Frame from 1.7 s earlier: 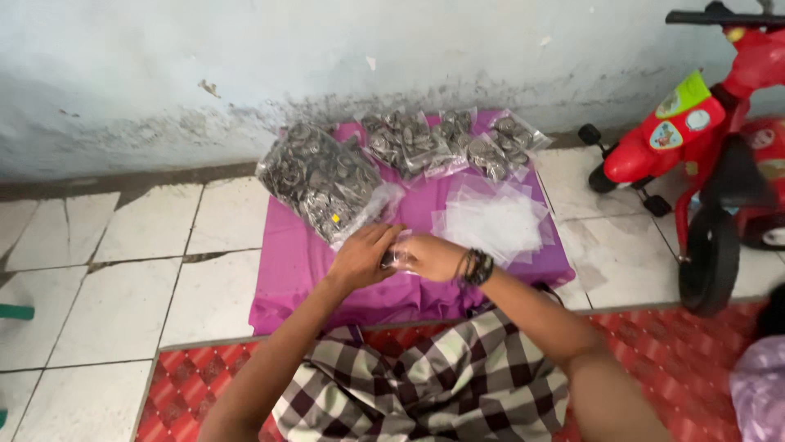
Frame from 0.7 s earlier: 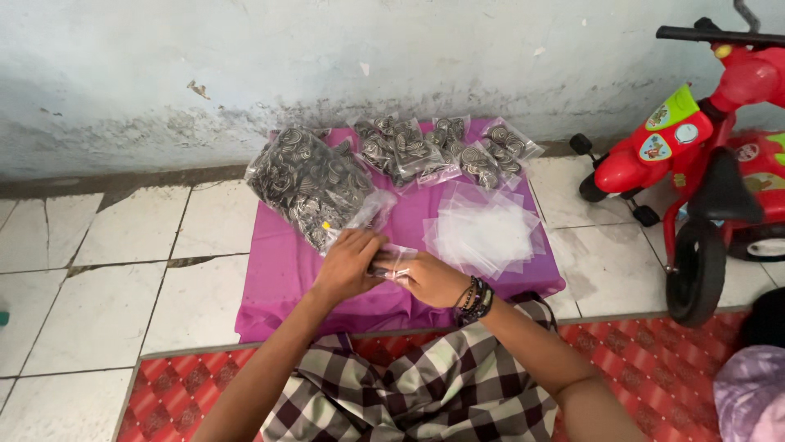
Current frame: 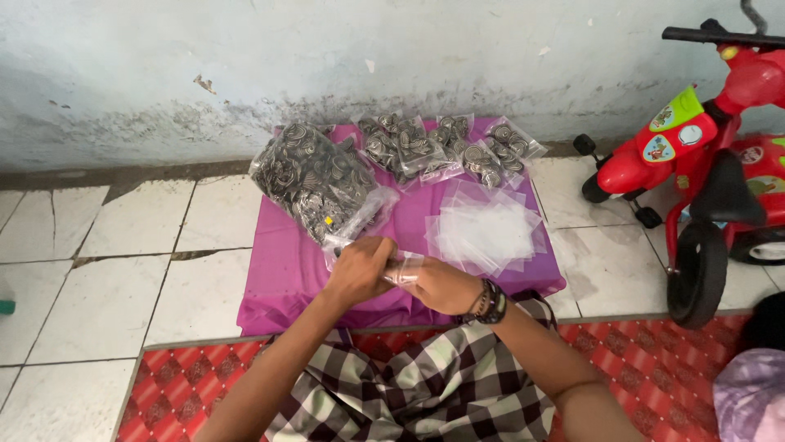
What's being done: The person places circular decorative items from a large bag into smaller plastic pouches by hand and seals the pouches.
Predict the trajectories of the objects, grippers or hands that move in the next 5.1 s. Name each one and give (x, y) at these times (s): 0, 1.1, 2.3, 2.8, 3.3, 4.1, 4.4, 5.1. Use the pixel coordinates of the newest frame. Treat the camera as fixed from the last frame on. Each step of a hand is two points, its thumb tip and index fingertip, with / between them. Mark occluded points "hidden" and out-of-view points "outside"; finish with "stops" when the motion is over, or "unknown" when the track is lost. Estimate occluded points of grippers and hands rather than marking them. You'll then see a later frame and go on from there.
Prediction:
small clear zip pouch: (392, 266) (391, 270) (315, 230) (356, 248) (374, 241) (377, 243) (371, 245) (369, 261)
round spiral-patterned ornament: hidden hidden hidden hidden (404, 199) (386, 225) hidden hidden
left hand: (395, 281)/(390, 259) (401, 283)/(391, 234) (347, 212)/(283, 196) (373, 241)/(339, 220) (395, 246)/(365, 226) (401, 251)/(370, 225) (394, 254)/(364, 226) (389, 279)/(366, 255)
right hand: (402, 285)/(394, 289) (404, 281)/(383, 279) (368, 226)/(375, 230) (381, 220)/(379, 217) (414, 203)/(411, 198) (385, 226)/(377, 220) (375, 223)/(367, 216) (377, 230)/(379, 218)

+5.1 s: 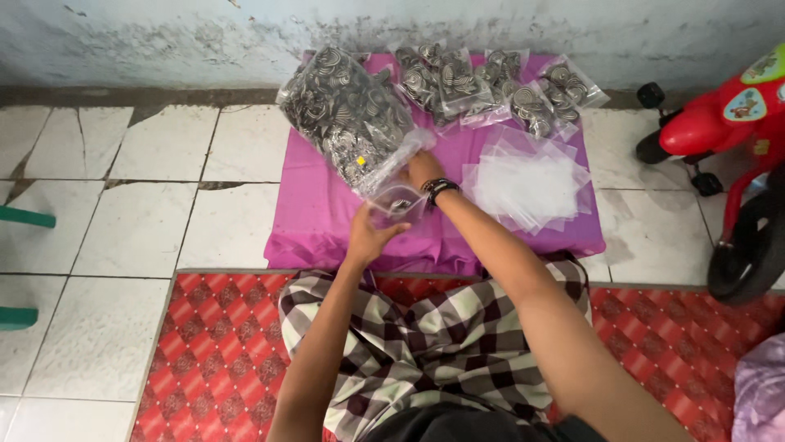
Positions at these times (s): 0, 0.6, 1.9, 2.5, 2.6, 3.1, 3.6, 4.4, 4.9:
round spiral-patterned ornament: hidden hidden hidden hidden hidden (408, 158) (424, 149) hidden hidden
right hand: (403, 175)/(405, 162) (402, 168)/(407, 158) (419, 171)/(417, 163) (395, 173)/(401, 159) (394, 171)/(402, 158) (401, 159)/(405, 156) (426, 154)/(426, 147) (419, 155)/(424, 152) (399, 172)/(407, 165)

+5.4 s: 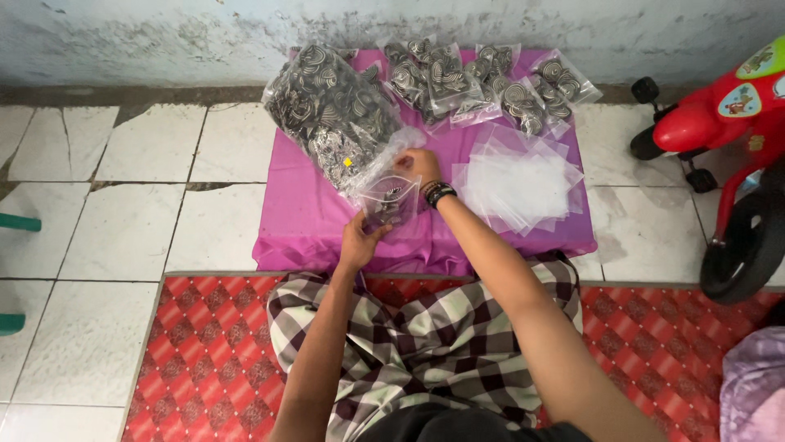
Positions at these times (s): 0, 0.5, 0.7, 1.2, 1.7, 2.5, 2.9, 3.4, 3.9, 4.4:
small clear zip pouch: (388, 203) (388, 205) (383, 206) (383, 211) (380, 211) (378, 218) (381, 211) (395, 211) (401, 223) (387, 210)
round spiral-patterned ornament: (400, 163) (404, 154) (385, 187) (386, 195) (383, 193) hidden hidden hidden hidden hidden
left hand: (398, 230)/(388, 215) (395, 231)/(386, 216) (396, 232)/(386, 216) (398, 230)/(388, 215) (399, 231)/(390, 216) (399, 235)/(390, 221) (400, 227)/(391, 221) (412, 224)/(401, 200) (397, 193)/(393, 185) (367, 184)/(367, 181)
right hand: (389, 170)/(392, 162) (418, 149)/(413, 143) (390, 180)/(385, 181) (384, 202)/(378, 185) (385, 203)/(379, 184) (390, 218)/(387, 213) (381, 199)/(375, 183) (403, 198)/(397, 182) (408, 196)/(410, 185) (395, 197)/(398, 155)

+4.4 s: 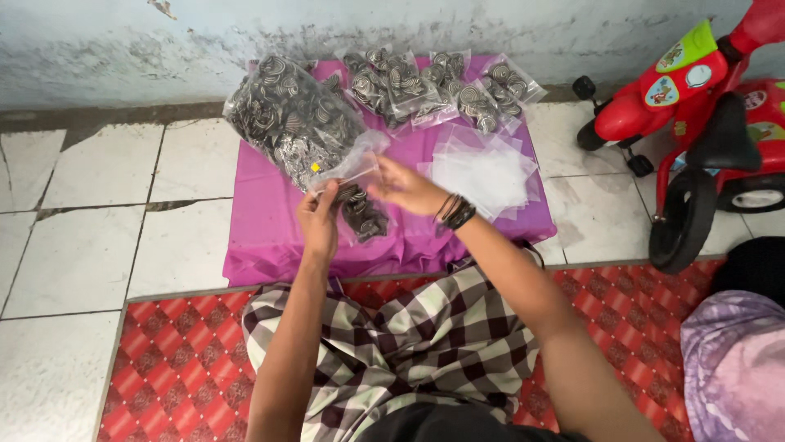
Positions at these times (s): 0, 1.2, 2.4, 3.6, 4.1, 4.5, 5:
round spiral-patterned ornament: hidden hidden (375, 169) (361, 196) hidden hidden hidden
left hand: (337, 184)/(338, 182) (377, 234)/(337, 213) (372, 231)/(342, 213) (375, 236)/(355, 222) (373, 238)/(361, 228) (374, 239)/(364, 229) (375, 237)/(367, 229)
right hand: (366, 194)/(366, 154) (356, 178)/(366, 171) (369, 170)/(373, 159) (355, 189)/(352, 188) (373, 160)/(377, 162) (348, 187)/(363, 173) (340, 181)/(345, 173)

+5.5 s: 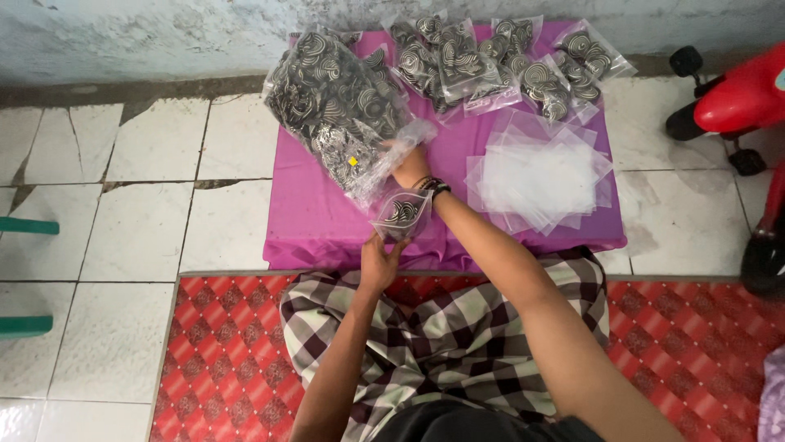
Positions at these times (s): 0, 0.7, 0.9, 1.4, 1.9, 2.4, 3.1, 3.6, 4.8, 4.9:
small clear zip pouch: (400, 214) (395, 217) (398, 216) (397, 218) (401, 214) (400, 214) (400, 227) (406, 233) (435, 296) (435, 301)
round spiral-patterned ornament: hidden (429, 168) (427, 177) (403, 215) (401, 212) (404, 207) hidden hidden hidden hidden
left hand: (411, 241)/(405, 233) (407, 243)/(400, 230) (407, 243)/(400, 231) (410, 244)/(399, 231) (411, 243)/(401, 232) (411, 243)/(402, 233) (415, 249)/(404, 234) (424, 237)/(404, 210) (458, 276)/(462, 263) (455, 268)/(461, 263)
right hand: (386, 159)/(385, 146) (433, 170)/(437, 155) (431, 181)/(431, 162) (408, 204)/(388, 190) (406, 198)/(397, 192) (404, 203)/(392, 184) (401, 220)/(409, 217) (423, 224)/(424, 196) (458, 295)/(462, 280) (459, 297)/(460, 286)

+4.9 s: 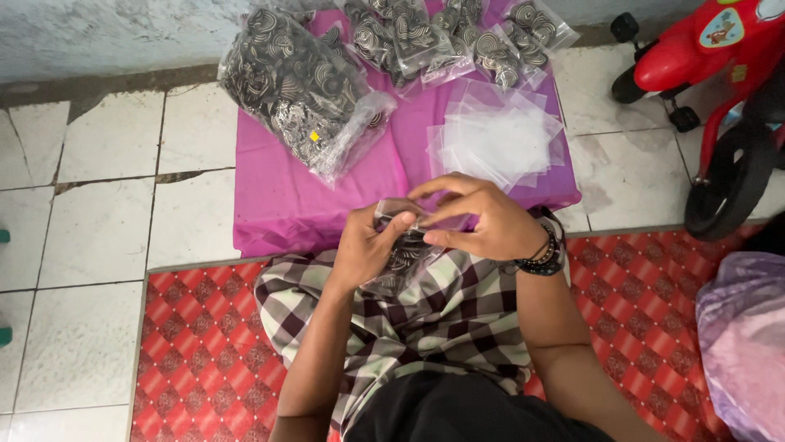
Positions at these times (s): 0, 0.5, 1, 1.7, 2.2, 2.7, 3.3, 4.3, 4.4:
left hand: (418, 214)/(424, 210) (403, 201)/(411, 218) (402, 199)/(412, 211) (413, 212)/(408, 207) (422, 222)/(420, 222) (417, 217)/(418, 217) (420, 219)/(417, 215) (411, 216)/(403, 216) (407, 216)/(401, 216)
right hand: (422, 236)/(423, 229) (415, 234)/(416, 220) (429, 229)/(439, 204) (424, 232)/(434, 199) (425, 245)/(426, 213) (418, 240)/(427, 207) (413, 231)/(426, 203) (400, 218)/(417, 202) (396, 218)/(413, 197)

